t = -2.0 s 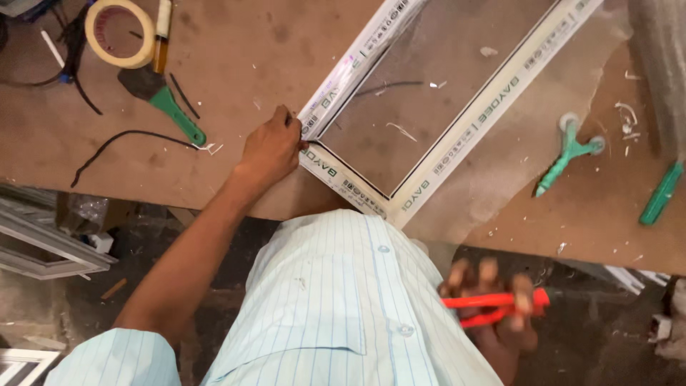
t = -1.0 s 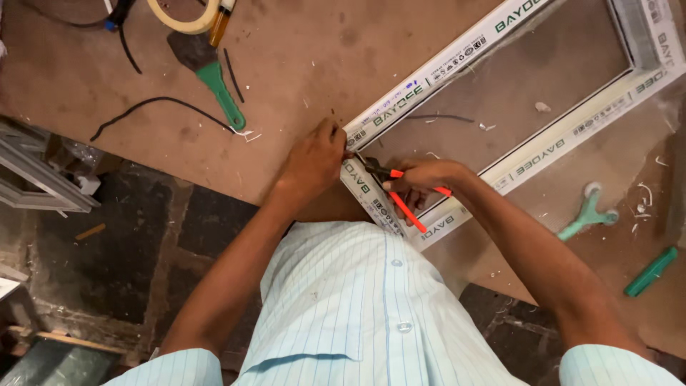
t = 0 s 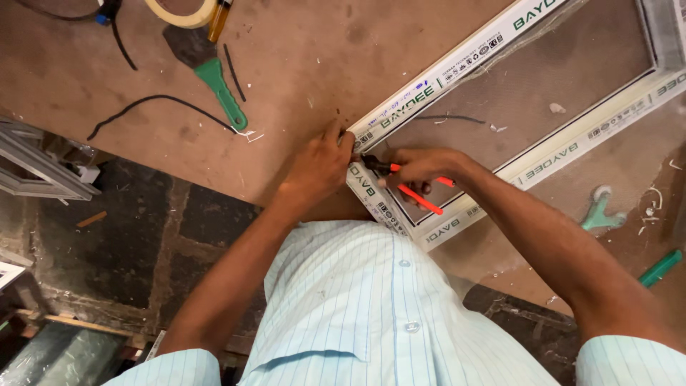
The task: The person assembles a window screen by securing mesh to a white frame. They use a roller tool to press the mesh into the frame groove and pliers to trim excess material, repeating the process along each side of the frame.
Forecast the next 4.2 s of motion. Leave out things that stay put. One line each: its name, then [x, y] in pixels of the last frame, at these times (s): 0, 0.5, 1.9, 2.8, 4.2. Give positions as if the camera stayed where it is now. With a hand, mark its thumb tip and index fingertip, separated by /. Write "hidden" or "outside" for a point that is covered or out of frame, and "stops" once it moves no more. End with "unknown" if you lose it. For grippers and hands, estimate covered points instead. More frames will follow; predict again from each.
red-handled pliers: [401, 179] [408, 186] [674, 259] hidden [583, 264]
green Y-shaped roller tool: [598, 217] [598, 217] [598, 217] [644, 258] [351, 69]
white window frame with mesh: [514, 107] [513, 108] [493, 108] [485, 52] [438, 45]
short black rubber spline piece: hidden [347, 120] [198, 28] stops
left hand: [351, 154]/[345, 143] [319, 130]/[320, 120] [317, 170]/[316, 162] [262, 38]/[255, 26] [259, 30]/[252, 13]
right hand: [382, 188]/[397, 190] [389, 205]/[398, 190] [673, 257]/outside [633, 239]/[637, 230] [316, 57]/[329, 68]

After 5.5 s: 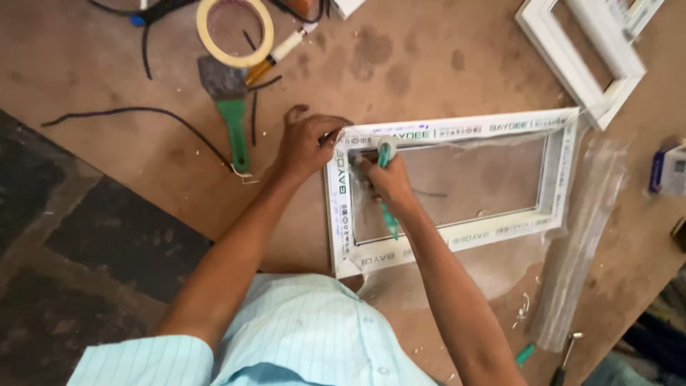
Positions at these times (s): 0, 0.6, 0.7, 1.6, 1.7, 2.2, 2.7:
green Y-shaped roller tool: [385, 177] [444, 262] [443, 269] [391, 212] [386, 224] [393, 232] [421, 263]
left hand: [344, 126]/[352, 119] [349, 132]/[355, 124] [349, 134]/[351, 127] [314, 182]/[308, 148] [312, 176]/[305, 140] [310, 193]/[304, 157] [433, 270]/[425, 209]
right hand: [358, 154]/[360, 159] [436, 250]/[431, 242] [439, 258]/[440, 251] [391, 224]/[412, 202] [386, 232]/[407, 209] [385, 239]/[405, 221] [418, 264]/[424, 252]

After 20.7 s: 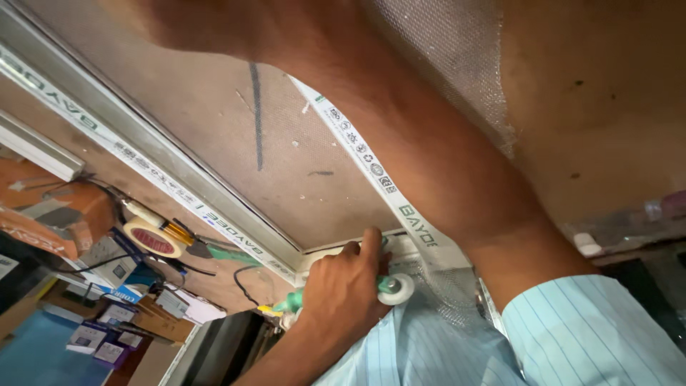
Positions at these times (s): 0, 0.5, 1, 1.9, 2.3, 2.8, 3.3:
green Y-shaped roller tool: [359, 289] [383, 291] [349, 302] [221, 330] [284, 283] outside outside
white window frame with mesh: [230, 139] [235, 145] [194, 171] [50, 364] [120, 331] [165, 247] [184, 189]
left hand: [397, 274]/[372, 251] [425, 281]/[406, 228] [388, 291]/[366, 259] outside/[177, 383] [178, 379]/[144, 358] [195, 311]/[162, 306] [218, 280]/[201, 268]

